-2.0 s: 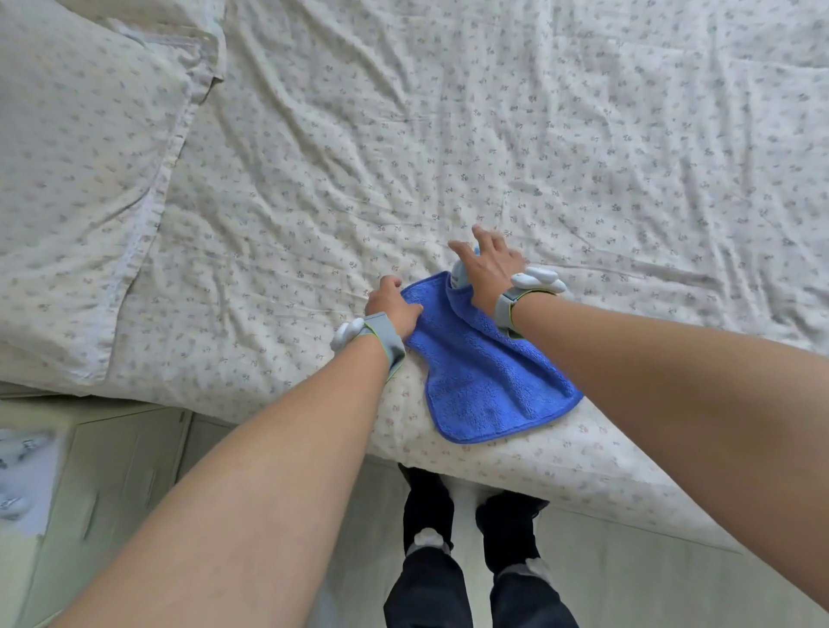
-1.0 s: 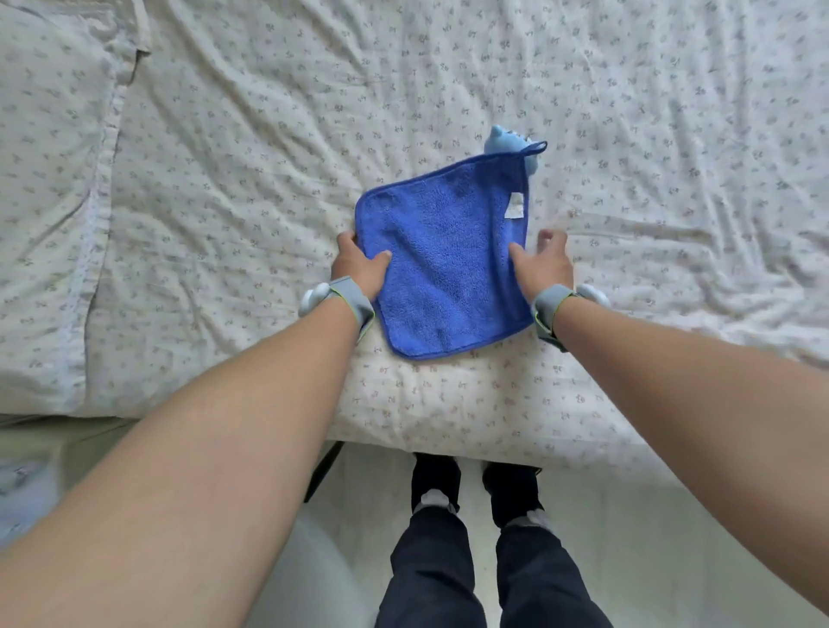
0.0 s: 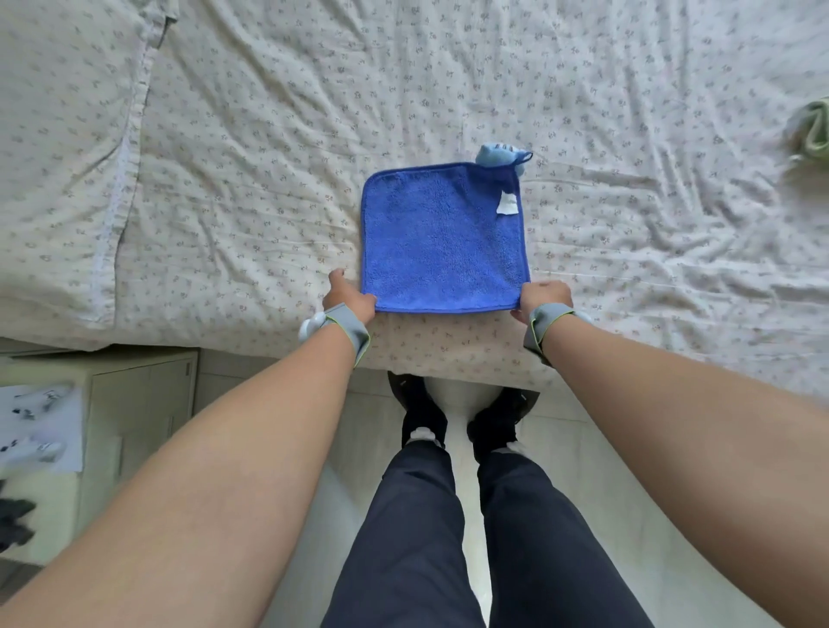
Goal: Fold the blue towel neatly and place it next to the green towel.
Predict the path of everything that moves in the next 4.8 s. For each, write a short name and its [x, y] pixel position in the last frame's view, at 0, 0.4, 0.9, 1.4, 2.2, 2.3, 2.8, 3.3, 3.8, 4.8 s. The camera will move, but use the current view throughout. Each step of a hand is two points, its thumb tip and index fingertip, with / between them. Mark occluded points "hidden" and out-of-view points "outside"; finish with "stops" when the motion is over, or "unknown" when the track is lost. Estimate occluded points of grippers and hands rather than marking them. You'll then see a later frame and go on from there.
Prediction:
blue towel with plush cat head: [444, 238] [445, 229] [448, 211] [437, 207] [479, 181] [484, 188] [496, 206] [492, 195] [486, 170] [498, 208]
left hand: [367, 297]/[338, 272] [361, 267]/[365, 262] [365, 178]/[375, 191] [390, 215]/[366, 210] [505, 227]/[501, 208] [516, 229]/[515, 214] [472, 208]/[452, 197] [473, 195]/[473, 178] [491, 195]/[493, 175] [478, 207]/[479, 188]
right hand: [524, 297]/[521, 293] [533, 271]/[530, 267] [530, 191]/[518, 191] [497, 179]/[487, 179] [501, 155]/[488, 184] [498, 174]/[503, 184] [517, 199]/[545, 192] [544, 198]/[555, 189] [477, 164]/[474, 185] [517, 195]/[498, 202]

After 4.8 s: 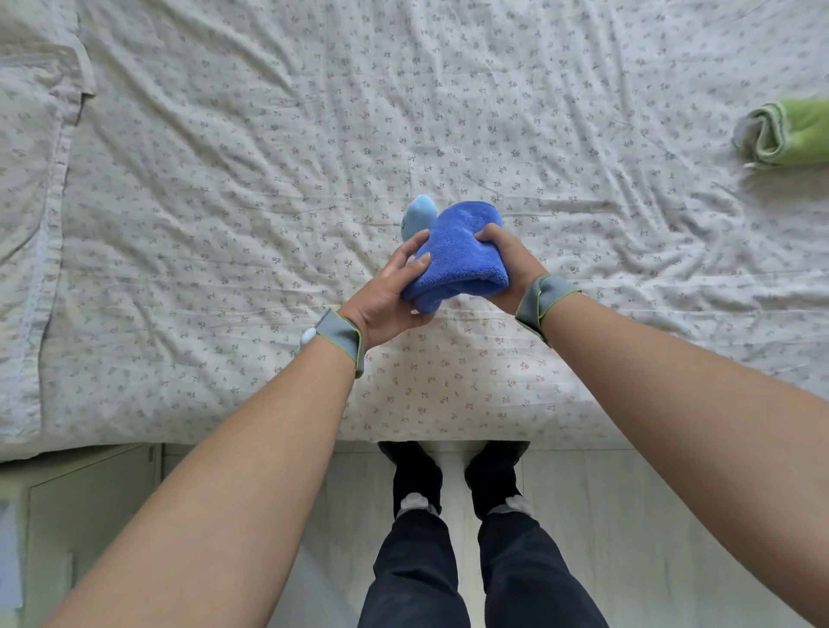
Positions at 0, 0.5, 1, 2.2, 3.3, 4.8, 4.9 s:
blue towel with plush cat head: [456, 255] [442, 256] [429, 232] [435, 303] [785, 214] outside outside
left hand: [433, 259]/[432, 237] [419, 289]/[418, 232] [397, 253]/[405, 226] [424, 300]/[409, 299] [740, 218]/[733, 209] [799, 190]/[754, 175] [796, 181]/[759, 170]
right hand: [474, 240]/[455, 248] [467, 278]/[467, 228] [469, 253]/[458, 226] [456, 307]/[467, 301] [824, 218]/[820, 225] outside outside

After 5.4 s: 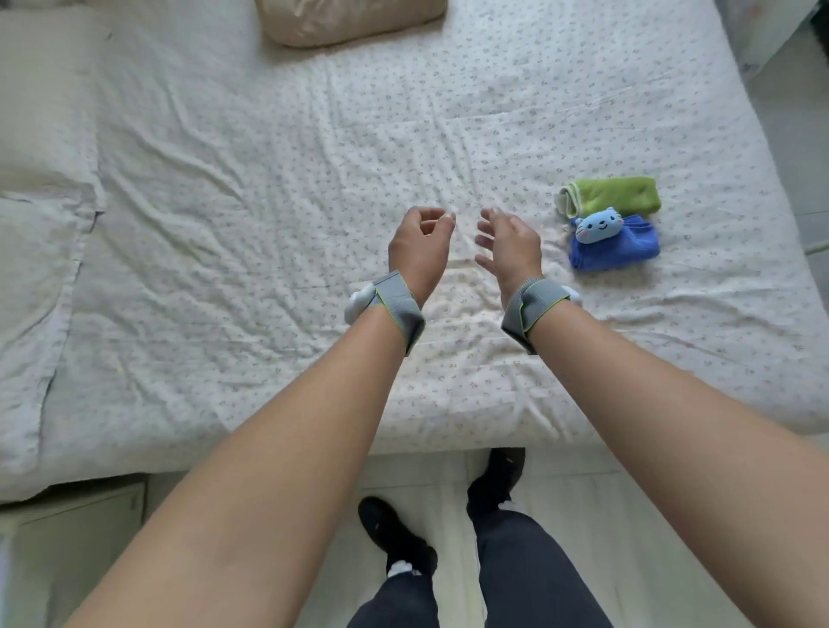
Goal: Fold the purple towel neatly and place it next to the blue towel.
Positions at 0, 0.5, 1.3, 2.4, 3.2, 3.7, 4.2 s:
left hand: [450, 213]/[448, 216] outside/[35, 201] unknown
right hand: [488, 212]/[476, 218] [133, 202]/[104, 185] outside outside outside outside outside

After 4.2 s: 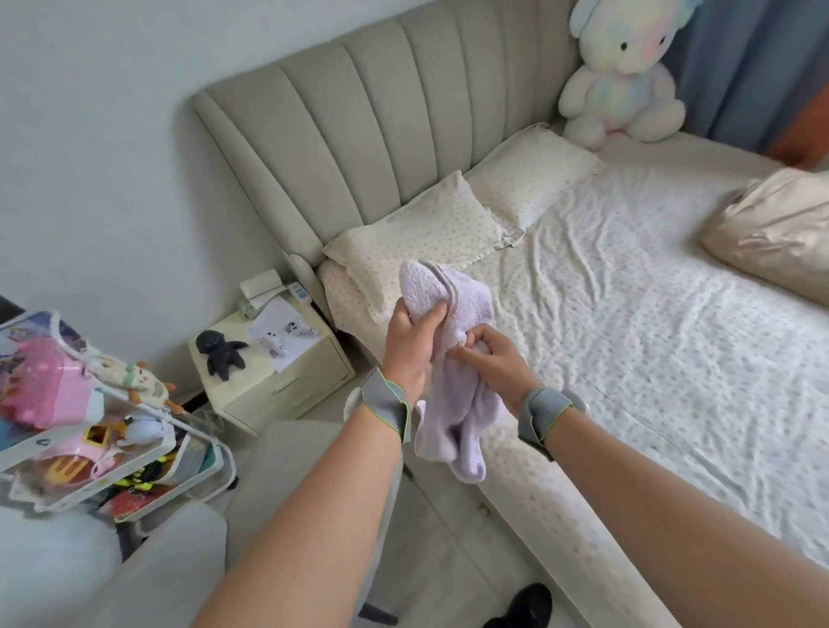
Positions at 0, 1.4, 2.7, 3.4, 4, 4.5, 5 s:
light purple towel: [453, 375] [649, 305] [629, 331] [599, 371] [604, 364] stops
left hand: [447, 304]/[436, 298] [643, 250]/[617, 252] [632, 275]/[641, 272] [612, 307]/[618, 293] [543, 375]/[538, 374] [554, 355]/[543, 363] [548, 386]/[548, 386]
right hand: [450, 354]/[467, 349] [756, 301]/[740, 292] [747, 323]/[734, 328] [696, 349]/[714, 360] [586, 405]/[600, 422] [614, 415]/[615, 425] [598, 413]/[593, 408]

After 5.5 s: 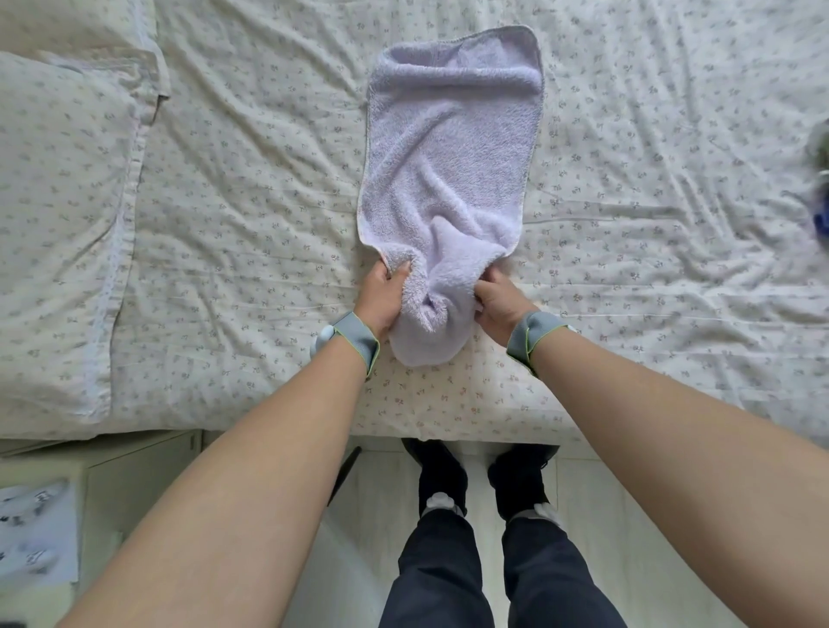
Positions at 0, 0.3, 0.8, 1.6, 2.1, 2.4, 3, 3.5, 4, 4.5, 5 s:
light purple towel: [444, 194] [445, 196] [446, 196] [453, 206] [454, 226] [452, 222] [464, 255] [469, 253] [462, 197] [458, 178] [452, 183]
left hand: [412, 258]/[407, 263] [414, 268]/[408, 274] [420, 276]/[416, 272] [389, 273]/[381, 281] [413, 369]/[415, 354] [399, 347]/[380, 328] [373, 424]/[381, 412] [382, 400]/[385, 399] [383, 182]/[382, 184] [381, 111]/[380, 92] [407, 108]/[383, 83]
right hand: [455, 294]/[452, 265] [476, 280]/[469, 270] [454, 287]/[465, 281] [533, 304]/[553, 309] [507, 359]/[514, 338] [528, 373]/[545, 359] [562, 446]/[572, 439] [592, 439]/[593, 431] [552, 177]/[550, 181] [520, 97]/[526, 67] [498, 119]/[519, 87]

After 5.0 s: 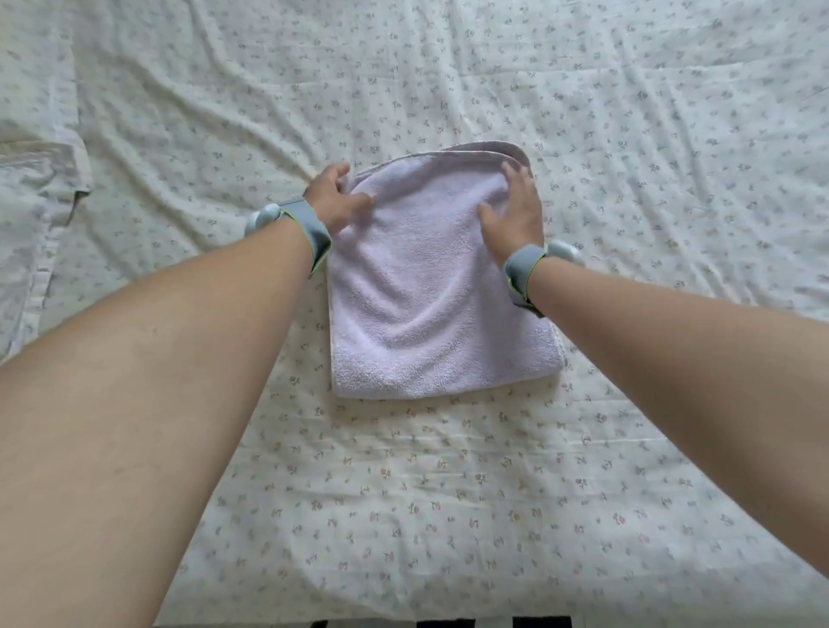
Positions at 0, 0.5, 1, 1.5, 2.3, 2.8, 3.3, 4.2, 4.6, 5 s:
light purple towel: [434, 278] [432, 277] [434, 273] [438, 270] [447, 292] [455, 322] [485, 450] [470, 377] [464, 373] [451, 370]
left hand: [375, 199]/[346, 169] [399, 201]/[380, 179] [331, 170]/[317, 167] [370, 340]/[343, 326] [359, 406]/[341, 396] [360, 433]/[358, 453] [378, 602]/[369, 613] [360, 345]/[350, 336] [354, 341]/[347, 335] [378, 340]/[335, 348]
right hand: [483, 208]/[504, 170] [455, 243]/[492, 198] [453, 248]/[490, 199] [520, 333]/[562, 296] [566, 385]/[577, 364] [584, 421]/[591, 427] [639, 552]/[633, 568] [584, 295]/[572, 304] [573, 310]/[573, 308] [552, 292]/[549, 291]

